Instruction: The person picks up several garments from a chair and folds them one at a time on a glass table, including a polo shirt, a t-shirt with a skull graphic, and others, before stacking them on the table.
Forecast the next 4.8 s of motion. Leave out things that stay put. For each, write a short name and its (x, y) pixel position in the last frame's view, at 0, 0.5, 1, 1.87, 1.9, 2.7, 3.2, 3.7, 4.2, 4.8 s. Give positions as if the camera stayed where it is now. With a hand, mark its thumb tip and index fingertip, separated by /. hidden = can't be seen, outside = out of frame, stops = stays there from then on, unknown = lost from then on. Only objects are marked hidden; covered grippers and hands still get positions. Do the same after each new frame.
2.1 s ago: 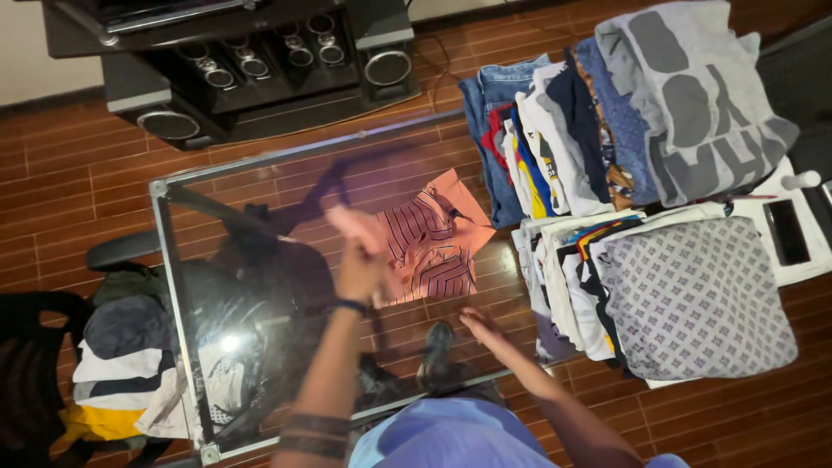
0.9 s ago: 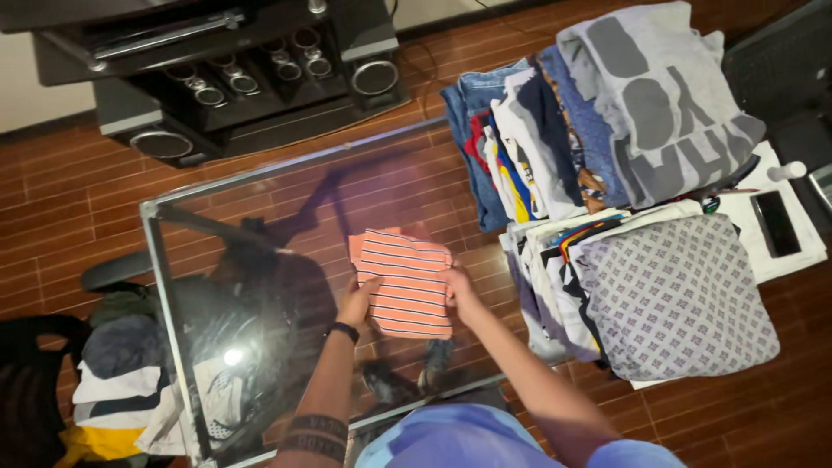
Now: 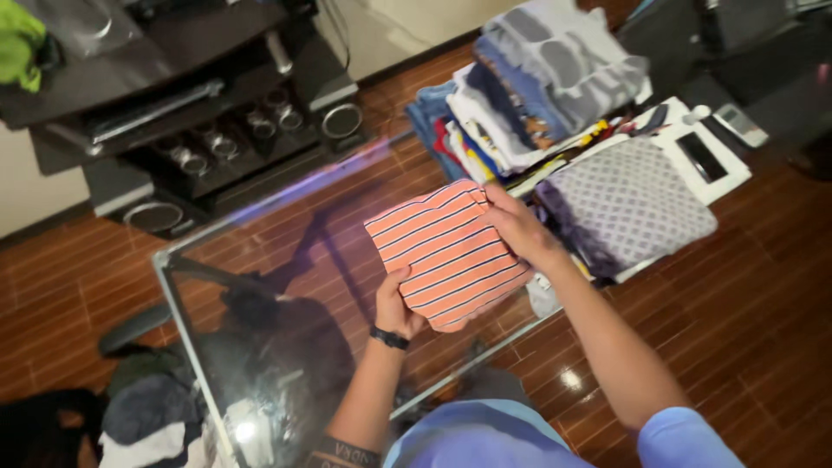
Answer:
salmon striped polo shirt: (446, 255) (646, 170) (640, 190) (617, 183) (622, 194) stops
left hand: (415, 251)/(426, 242) (586, 181)/(593, 182) (610, 214)/(564, 183) (645, 217)/(586, 160) (640, 216)/(583, 161) (417, 260)/(449, 241) (349, 312)/(353, 317) (338, 321)/(338, 323) (370, 306)/(367, 318) (403, 298)/(400, 306)
right hand: (477, 205)/(465, 188) (702, 113)/(680, 94) (644, 168)/(648, 130) (625, 153)/(617, 132) (627, 152)/(618, 133) (455, 266)/(441, 232) (352, 358)/(320, 311) (342, 358)/(301, 322) (370, 341)/(343, 298) (397, 326)/(389, 283)

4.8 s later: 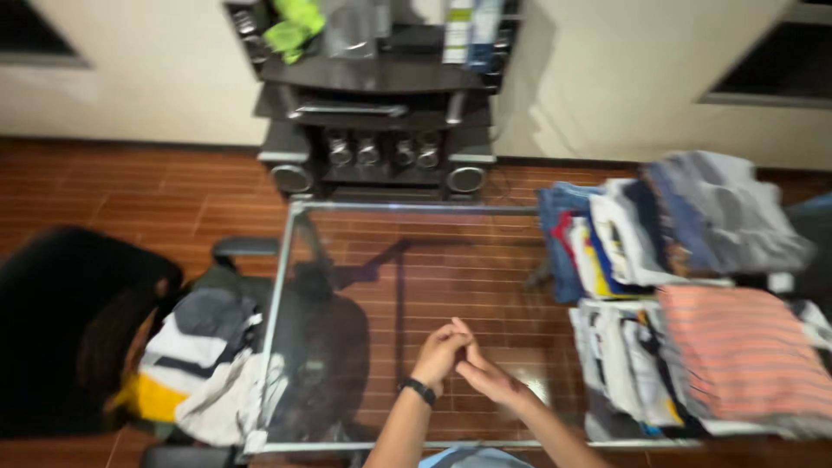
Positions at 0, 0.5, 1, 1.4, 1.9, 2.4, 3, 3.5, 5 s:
dark gray patterned t-shirt: (211, 313) (211, 313) (211, 313) (208, 313) (228, 314) (197, 295) (275, 303) (363, 312) (458, 281)
left hand: (482, 336)/(477, 341) (311, 325)/(319, 330) (232, 337)/(224, 342) (208, 324)/(203, 331) (225, 322)/(224, 318) (191, 292)/(197, 279) (262, 331)/(268, 296) (326, 318)/(323, 319) (397, 256)/(405, 221)
right hand: (465, 357)/(473, 318) (369, 370)/(365, 356) (305, 357)/(309, 343) (339, 364)/(346, 344) (438, 394)/(437, 373) (379, 339)/(382, 325) (305, 333)/(320, 332) (368, 292)/(363, 278) (517, 273)/(503, 256)

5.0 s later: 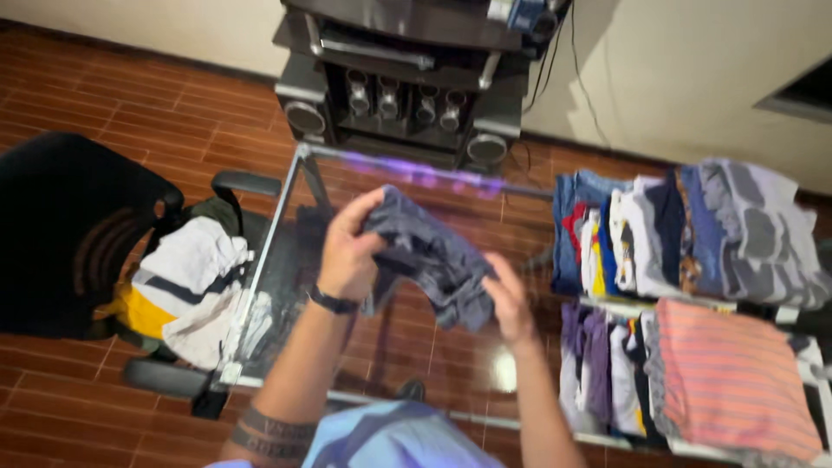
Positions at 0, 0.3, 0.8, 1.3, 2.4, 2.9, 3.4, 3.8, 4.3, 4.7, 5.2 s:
dark gray patterned t-shirt: (429, 260) (406, 283) (373, 268) (335, 295) (384, 257) (404, 245) (444, 235) (473, 251) (417, 201) (452, 114) (417, 228)
left hand: (367, 225)/(378, 191) (313, 211)/(316, 179) (334, 234)/(351, 238) (340, 303)/(341, 281) (405, 310)/(415, 280) (393, 257)/(379, 221) (374, 231)/(385, 210) (303, 241)/(308, 224) (271, 108)/(275, 108) (250, 108)/(255, 101) (298, 279)/(300, 269)
right hand: (490, 262)/(481, 243) (494, 250)/(481, 234) (384, 281)/(404, 230) (373, 265)/(356, 237) (425, 282)/(408, 267) (396, 194)/(381, 233) (512, 185)/(470, 206) (634, 234)/(568, 212) (584, 86)/(577, 71) (617, 157)/(608, 149) (481, 294)/(507, 303)

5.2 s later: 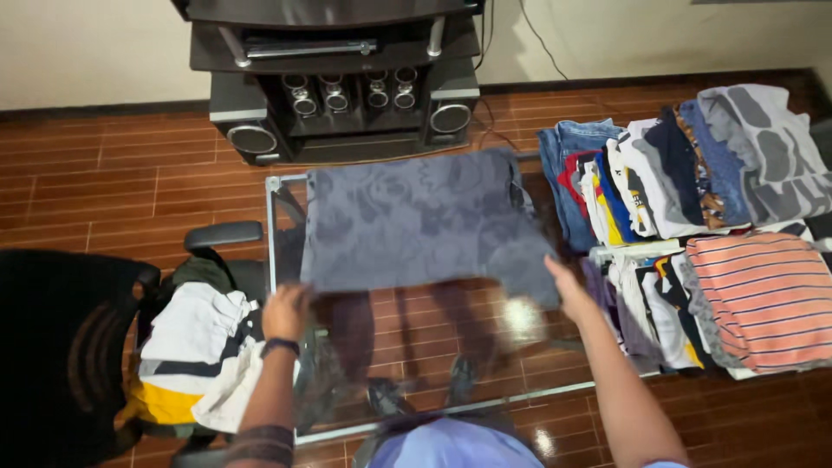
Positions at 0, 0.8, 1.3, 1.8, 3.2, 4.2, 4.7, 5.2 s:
dark gray patterned t-shirt: (422, 224) (416, 245) (408, 228) (411, 234) (414, 260) (454, 255) (493, 239) (510, 242)
left hand: (316, 311)/(315, 301) (291, 308)/(289, 320) (322, 305)/(301, 283) (297, 217)/(288, 203) (320, 269)/(290, 274) (375, 267)/(365, 266) (493, 234)/(484, 230) (497, 227)/(471, 197)
right hand: (512, 275)/(535, 273) (541, 266)/(527, 272) (504, 288)/(508, 264) (487, 185)/(491, 181) (514, 279)/(515, 260) (540, 329)/(529, 317) (556, 323)/(543, 315) (537, 317)/(522, 318)

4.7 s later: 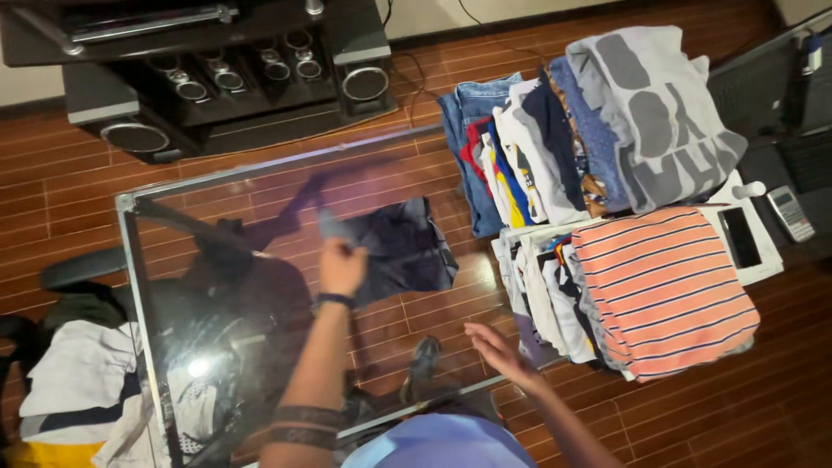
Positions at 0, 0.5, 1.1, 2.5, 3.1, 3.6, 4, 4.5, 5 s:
dark gray patterned t-shirt: (390, 250) (417, 245) (404, 278) (707, 56) (658, 112) (591, 124) (611, 135) stops
left hand: (391, 242)/(383, 238) (404, 229)/(370, 197) (374, 303)/(364, 298) (632, 161)/(598, 116) (717, 118)/(689, 43) (625, 160)/(601, 87) (647, 168)/(611, 94) (436, 238)/(410, 211) (340, 306)/(332, 295)
right hand: (465, 336)/(458, 323) (456, 322)/(445, 321) (426, 282)/(436, 283) (774, 91)/(771, 43) (677, 107)/(713, 59) (628, 130)/(627, 88) (670, 116)/(674, 70) (589, 245)/(577, 203) (375, 329)/(351, 310)

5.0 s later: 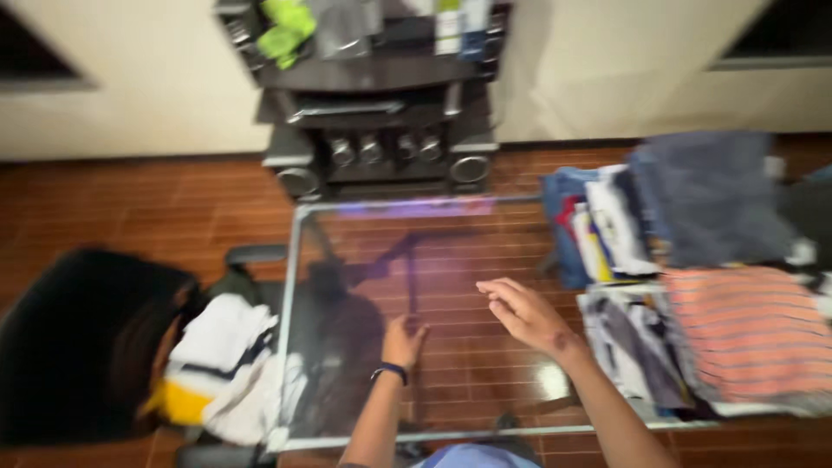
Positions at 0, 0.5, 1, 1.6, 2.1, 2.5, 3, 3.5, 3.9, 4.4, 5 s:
dark olive green garment: (237, 285) (237, 285) (237, 285) (237, 285) (234, 285) (234, 284) (165, 255) (279, 302) (329, 292) (434, 310) (425, 310)
left hand: (443, 308)/(437, 301) (379, 335)/(375, 329) (324, 322)/(323, 322) (255, 299)/(251, 306) (247, 281)/(248, 292) (232, 292)/(228, 286) (140, 287)/(151, 267) (221, 265)/(226, 232) (411, 319)/(363, 271) (414, 265)/(424, 256) (487, 331)/(458, 260)
right hand: (498, 294)/(481, 279) (446, 337)/(430, 325) (410, 341)/(399, 331) (297, 331)/(289, 323) (294, 321)/(294, 317) (299, 312)/(300, 308) (250, 305)/(248, 280) (314, 284)/(321, 255) (385, 264)/(399, 212) (459, 280)/(446, 251) (481, 341)/(454, 312)

